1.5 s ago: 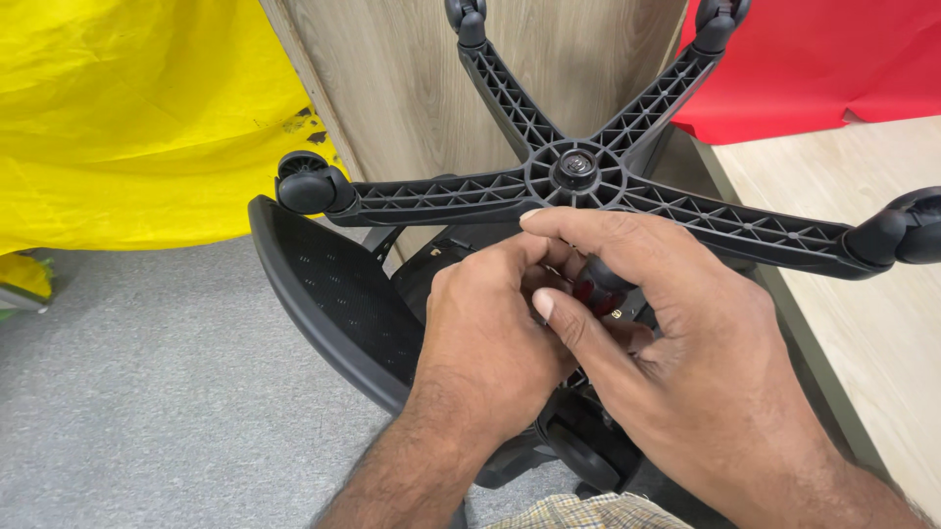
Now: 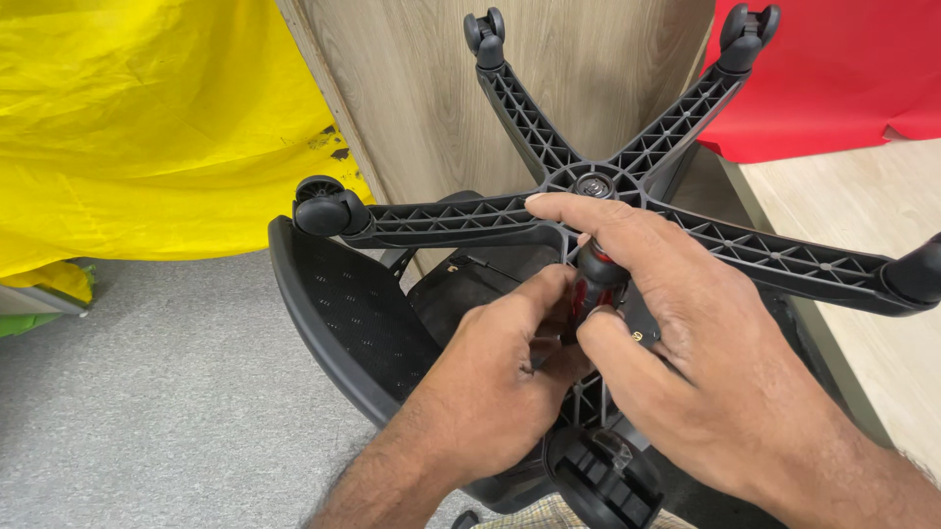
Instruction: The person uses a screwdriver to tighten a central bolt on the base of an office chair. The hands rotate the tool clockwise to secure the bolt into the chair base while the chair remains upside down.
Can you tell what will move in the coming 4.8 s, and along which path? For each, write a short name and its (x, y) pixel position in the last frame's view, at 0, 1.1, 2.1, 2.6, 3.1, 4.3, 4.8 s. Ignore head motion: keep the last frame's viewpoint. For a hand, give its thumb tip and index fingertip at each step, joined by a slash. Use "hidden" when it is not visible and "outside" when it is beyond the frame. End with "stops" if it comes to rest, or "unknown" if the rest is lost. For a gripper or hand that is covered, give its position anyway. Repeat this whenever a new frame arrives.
red and black screwdriver: (593, 291) (604, 286) (605, 263) (617, 256) (609, 258) (599, 261) (596, 258)
left hand: (582, 361)/(596, 303) (569, 370)/(575, 327) (589, 301)/(617, 250) (601, 323)/(623, 247) (612, 300)/(619, 241) (583, 317)/(622, 245) (589, 310)/(605, 247)
right hand: (600, 322)/(551, 210) (588, 309)/(571, 216) (599, 281)/(584, 185) (601, 261)/(580, 201) (583, 263)/(565, 198) (587, 279)/(561, 208) (564, 257)/(551, 207)

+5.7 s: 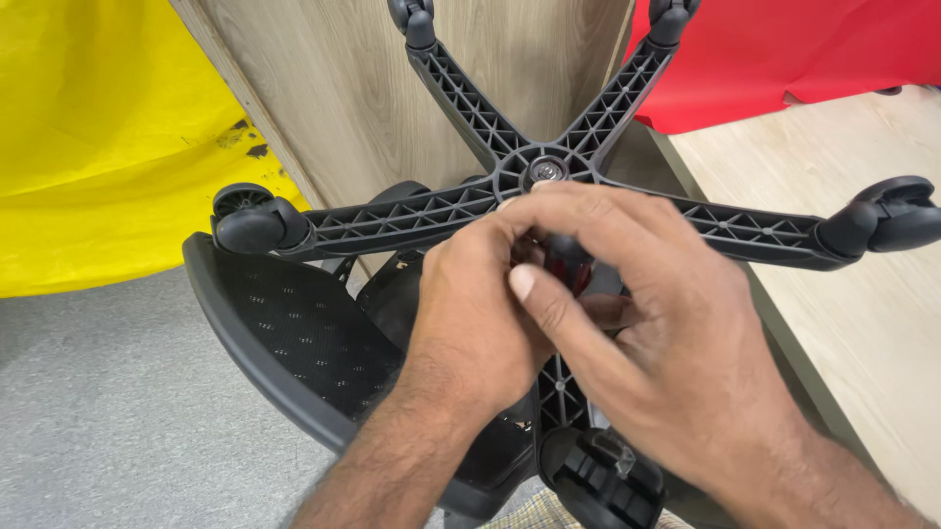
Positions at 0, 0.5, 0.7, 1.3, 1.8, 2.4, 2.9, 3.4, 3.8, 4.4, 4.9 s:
red and black screwdriver: (568, 269) (616, 261) (620, 274) (625, 254) (599, 251) (624, 247) (603, 234) (580, 247) (587, 263) (624, 253) (624, 265)
left hand: (566, 301)/(560, 245) (599, 311)/(588, 251) (624, 298)/(602, 249) (645, 317)/(619, 261) (597, 336)/(569, 289) (622, 316)/(608, 221) (602, 310)/(593, 248) (586, 304)/(565, 244) (577, 295)/(557, 246) (611, 311)/(595, 252) (641, 327)/(645, 240)
right hand: (529, 285)/(519, 222) (603, 292)/(579, 199) (595, 289)/(581, 232) (606, 259)/(573, 215) (564, 259)/(551, 216) (579, 259)/(571, 206) (558, 251)/(550, 203) (533, 258)/(522, 205) (561, 284)/(532, 216) (627, 278)/(575, 214) (620, 286)/(561, 212)

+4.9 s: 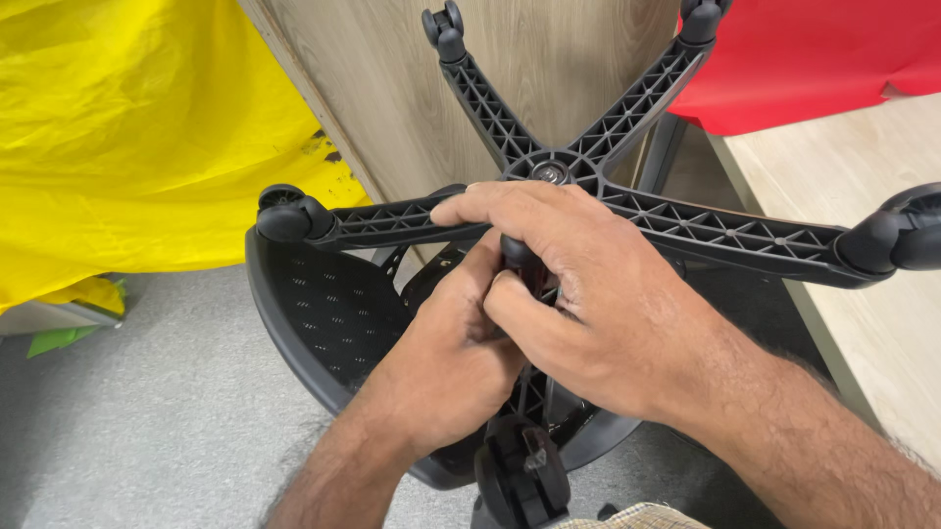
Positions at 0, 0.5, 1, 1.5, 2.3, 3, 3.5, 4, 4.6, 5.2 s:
red and black screwdriver: (525, 264) (515, 254) (506, 239) (507, 242) (492, 281) (518, 282) (525, 277) (513, 267) (513, 265) (521, 265)
left hand: (546, 324)/(563, 243) (524, 284)/(524, 261) (496, 303)/(524, 250) (488, 313)/(525, 262) (518, 322)/(525, 275) (530, 348)/(536, 301) (542, 333)/(562, 283) (534, 333)/(541, 274) (527, 327)/(555, 277) (540, 324)/(559, 284)
right hand: (505, 282)/(455, 213) (491, 268)/(451, 198) (484, 259)/(468, 187) (490, 257)/(469, 161) (487, 318)/(452, 214) (498, 302)/(470, 234) (513, 300)/(472, 214) (506, 280)/(471, 177) (505, 281)/(475, 181) (527, 284)/(481, 185)

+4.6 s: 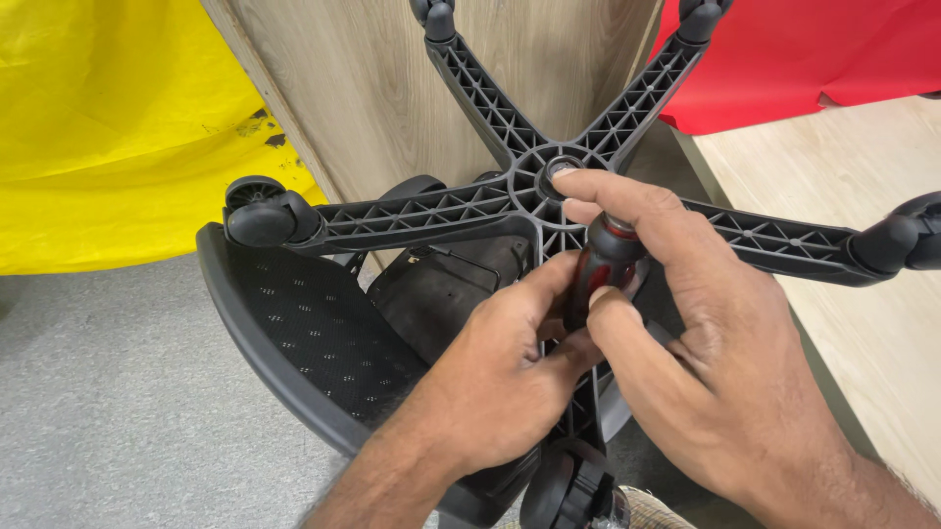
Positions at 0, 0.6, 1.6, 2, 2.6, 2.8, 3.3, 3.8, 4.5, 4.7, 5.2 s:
red and black screwdriver: (601, 275) (607, 274) (625, 253) (606, 266) (636, 230) (634, 250) (636, 272) (612, 282) (659, 281) (661, 277) (655, 299)
left hand: (610, 341)/(630, 284) (618, 336)/(628, 291) (622, 321)/(597, 287) (614, 327)/(617, 273) (644, 312)/(630, 264) (638, 327)/(630, 271) (602, 333)/(642, 247) (608, 340)/(593, 279) (655, 301)/(627, 257) (660, 348)/(665, 247) (658, 349)/(659, 275)
right hand: (606, 294)/(576, 181) (632, 297)/(589, 186) (619, 288)/(610, 173) (639, 291)/(591, 192) (624, 264)/(641, 138) (622, 278)/(632, 159) (619, 286)/(622, 186) (567, 294)/(565, 227) (621, 303)/(602, 222) (655, 307)/(599, 199) (623, 310)/(591, 252)

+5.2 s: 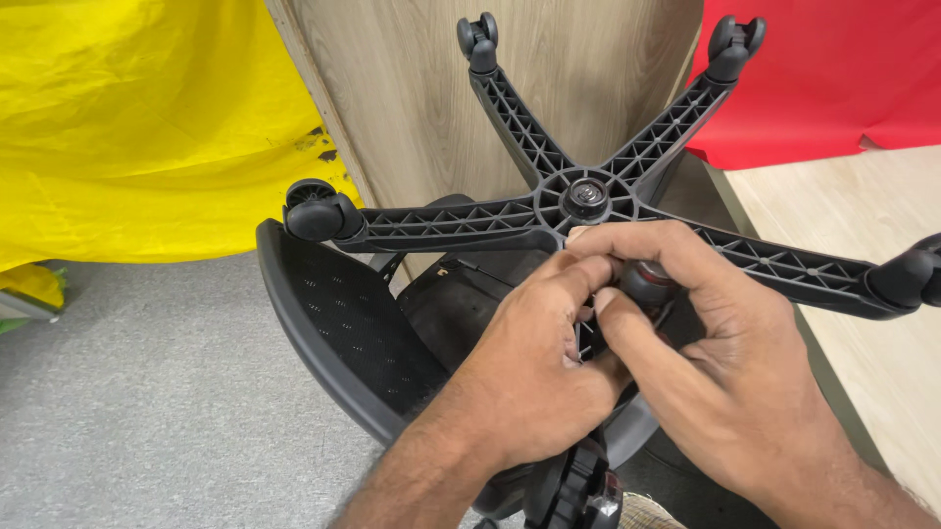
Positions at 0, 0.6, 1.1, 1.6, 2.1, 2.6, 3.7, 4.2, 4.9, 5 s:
red and black screwdriver: (641, 292) (634, 270) (651, 275) (638, 261) (644, 265) (635, 251) (637, 240) (625, 229) (631, 252) (631, 245)
left hand: (641, 339)/(648, 270) (620, 323)/(645, 258) (607, 343)/(635, 288) (646, 313)/(629, 269) (635, 310)/(609, 277) (626, 305)/(597, 251) (621, 299)/(633, 252) (616, 313)/(631, 247) (621, 307)/(603, 257) (648, 301)/(618, 247)
right hand: (612, 301)/(586, 245) (601, 268)/(593, 214) (608, 273)/(594, 217) (611, 275)/(608, 210) (625, 277)/(611, 214) (606, 270)/(600, 208) (589, 251)/(618, 179) (599, 239)/(588, 184) (595, 273)/(591, 207) (600, 269)/(591, 214)

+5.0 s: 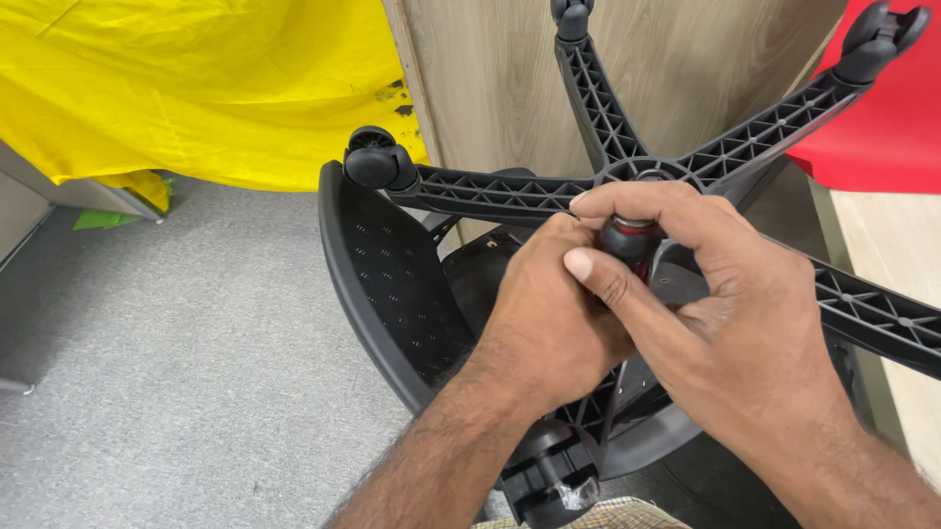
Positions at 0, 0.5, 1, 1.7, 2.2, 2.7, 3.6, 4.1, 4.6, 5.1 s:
red and black screwdriver: (628, 251) (645, 267) (639, 261) (611, 261) (612, 268) (624, 255) (641, 273) (649, 238) (657, 225) (626, 254)
left hand: (639, 313)/(623, 253) (622, 328)/(617, 272) (612, 333)/(639, 263) (617, 338)/(611, 287) (605, 356)/(594, 323) (602, 347)/(609, 297) (603, 340)/(654, 263) (622, 313)/(637, 268) (646, 305)/(654, 263) (630, 336)/(663, 258)
right hand: (582, 269)/(586, 212) (605, 289)/(609, 223) (609, 277)/(593, 182) (567, 274)/(579, 203) (573, 286)/(582, 213) (605, 286)/(607, 194) (661, 290)/(623, 180) (629, 257)/(645, 138) (653, 243)/(658, 150) (621, 280)/(601, 180)

